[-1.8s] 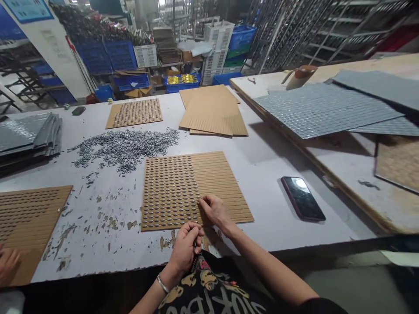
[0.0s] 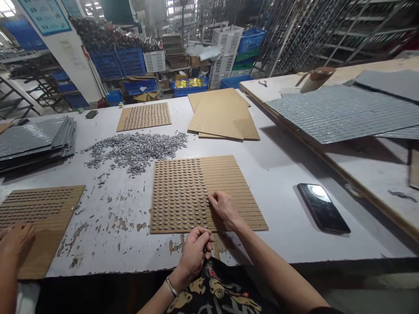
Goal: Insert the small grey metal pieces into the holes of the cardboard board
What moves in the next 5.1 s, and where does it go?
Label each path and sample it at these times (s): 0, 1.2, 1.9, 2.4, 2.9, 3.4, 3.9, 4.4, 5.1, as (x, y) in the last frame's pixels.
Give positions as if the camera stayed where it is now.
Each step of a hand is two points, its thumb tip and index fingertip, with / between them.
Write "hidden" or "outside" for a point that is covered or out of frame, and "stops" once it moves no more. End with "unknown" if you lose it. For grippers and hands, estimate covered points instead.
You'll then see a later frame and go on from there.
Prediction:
handful of small grey metal pieces: (205, 247) (214, 255) (204, 240) (204, 237) (210, 245) (208, 247) (204, 242) (208, 245) (206, 242)
left hand: (210, 232)/(209, 234) (216, 237)/(219, 242) (215, 238)/(213, 236) (204, 226)/(206, 224) (214, 233)/(216, 233) (211, 231)/(213, 233) (208, 228)/(208, 229) (210, 228)/(210, 237) (205, 226)/(210, 232)
right hand: (210, 195)/(213, 201) (218, 235)/(217, 235) (213, 207)/(213, 213) (213, 214)/(211, 212) (216, 233)/(214, 237) (220, 215)/(222, 221) (215, 211)/(215, 210) (215, 233)/(213, 235) (218, 215)/(217, 213)

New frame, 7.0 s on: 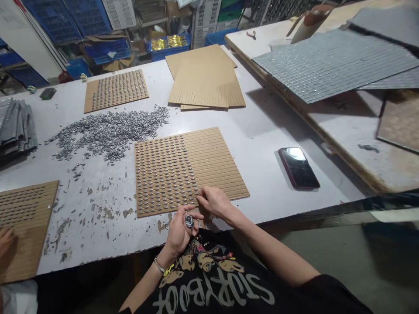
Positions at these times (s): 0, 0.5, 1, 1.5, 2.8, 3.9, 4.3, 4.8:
handful of small grey metal pieces: (189, 222) (197, 230) (195, 230) (190, 228) (193, 197) (173, 153) (171, 153) (178, 156)
left hand: (181, 205)/(193, 209) (193, 213)/(201, 210) (198, 216)/(197, 222) (194, 213)/(193, 220) (200, 184)/(197, 191) (178, 149)/(176, 148) (175, 142)/(174, 146) (178, 143)/(180, 150)
right hand: (201, 197)/(201, 197) (200, 222)/(198, 223) (202, 219)/(201, 221) (202, 201)/(202, 204) (202, 185)/(200, 188) (187, 134)/(186, 133) (183, 140)/(183, 144) (182, 151)/(181, 154)

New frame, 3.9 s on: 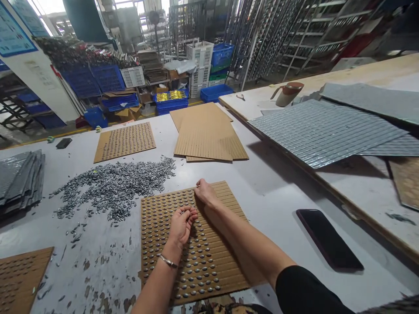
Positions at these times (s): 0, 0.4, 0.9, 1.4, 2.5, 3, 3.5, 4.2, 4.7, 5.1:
handful of small grey metal pieces: (185, 215) (185, 217) (192, 222) (186, 219) (184, 219) (192, 225) (193, 230) (189, 225) (197, 227) (193, 229)
left hand: (191, 210)/(189, 209) (188, 205)/(186, 207) (192, 207)/(193, 211) (189, 208)/(190, 209) (180, 209)/(186, 209) (190, 211)/(196, 213) (196, 218)/(196, 218) (182, 209)/(194, 213) (200, 215)/(200, 218) (197, 216)/(196, 219)
right hand: (197, 188)/(197, 186) (197, 203)/(197, 206) (195, 213)/(195, 216) (200, 208)/(197, 208) (197, 191)/(197, 187) (197, 220)/(194, 221) (201, 197)/(199, 197) (191, 209)/(189, 209) (205, 212)/(203, 214) (200, 199)/(198, 200)

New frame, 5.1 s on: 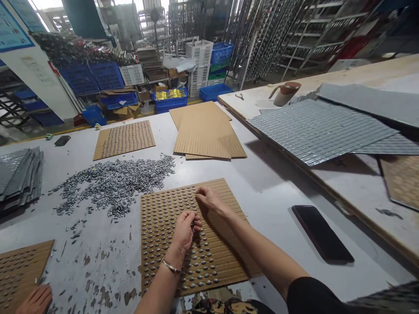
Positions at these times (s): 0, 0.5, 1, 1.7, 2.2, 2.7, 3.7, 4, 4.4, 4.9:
handful of small grey metal pieces: (192, 224) (189, 218) (197, 227) (189, 225) (196, 227) (192, 228) (197, 229) (194, 229) (194, 223) (198, 231)
left hand: (196, 211)/(195, 214) (181, 205)/(191, 205) (198, 214)/(201, 215) (183, 210)/(192, 211) (197, 212)/(201, 214) (194, 216)/(195, 217) (192, 211)/(201, 214) (194, 214)/(197, 216) (184, 210)/(196, 206) (198, 216)/(202, 219)
right hand: (199, 195)/(197, 196) (194, 202)/(192, 201) (204, 207)/(202, 210) (198, 198)/(196, 195) (204, 208)/(202, 211) (201, 199)/(202, 204) (203, 207)/(201, 210) (201, 203)/(200, 204) (197, 224)/(195, 226) (205, 207)/(204, 210)

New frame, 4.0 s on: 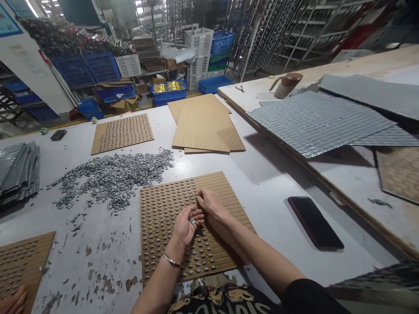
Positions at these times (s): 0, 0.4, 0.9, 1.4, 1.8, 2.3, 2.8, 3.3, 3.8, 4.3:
left hand: (192, 207)/(196, 208) (183, 202)/(194, 199) (196, 208)/(200, 211) (192, 209)/(190, 210) (188, 208)/(186, 211) (188, 209)/(187, 212) stops
right hand: (199, 196)/(198, 197) (195, 216)/(193, 218) (203, 199)/(202, 202) (210, 201)/(209, 203) (204, 199)/(206, 204) (198, 198)/(202, 201) (202, 204)/(202, 205) (208, 204)/(208, 208) (198, 202)/(202, 207) (199, 202)/(205, 205)

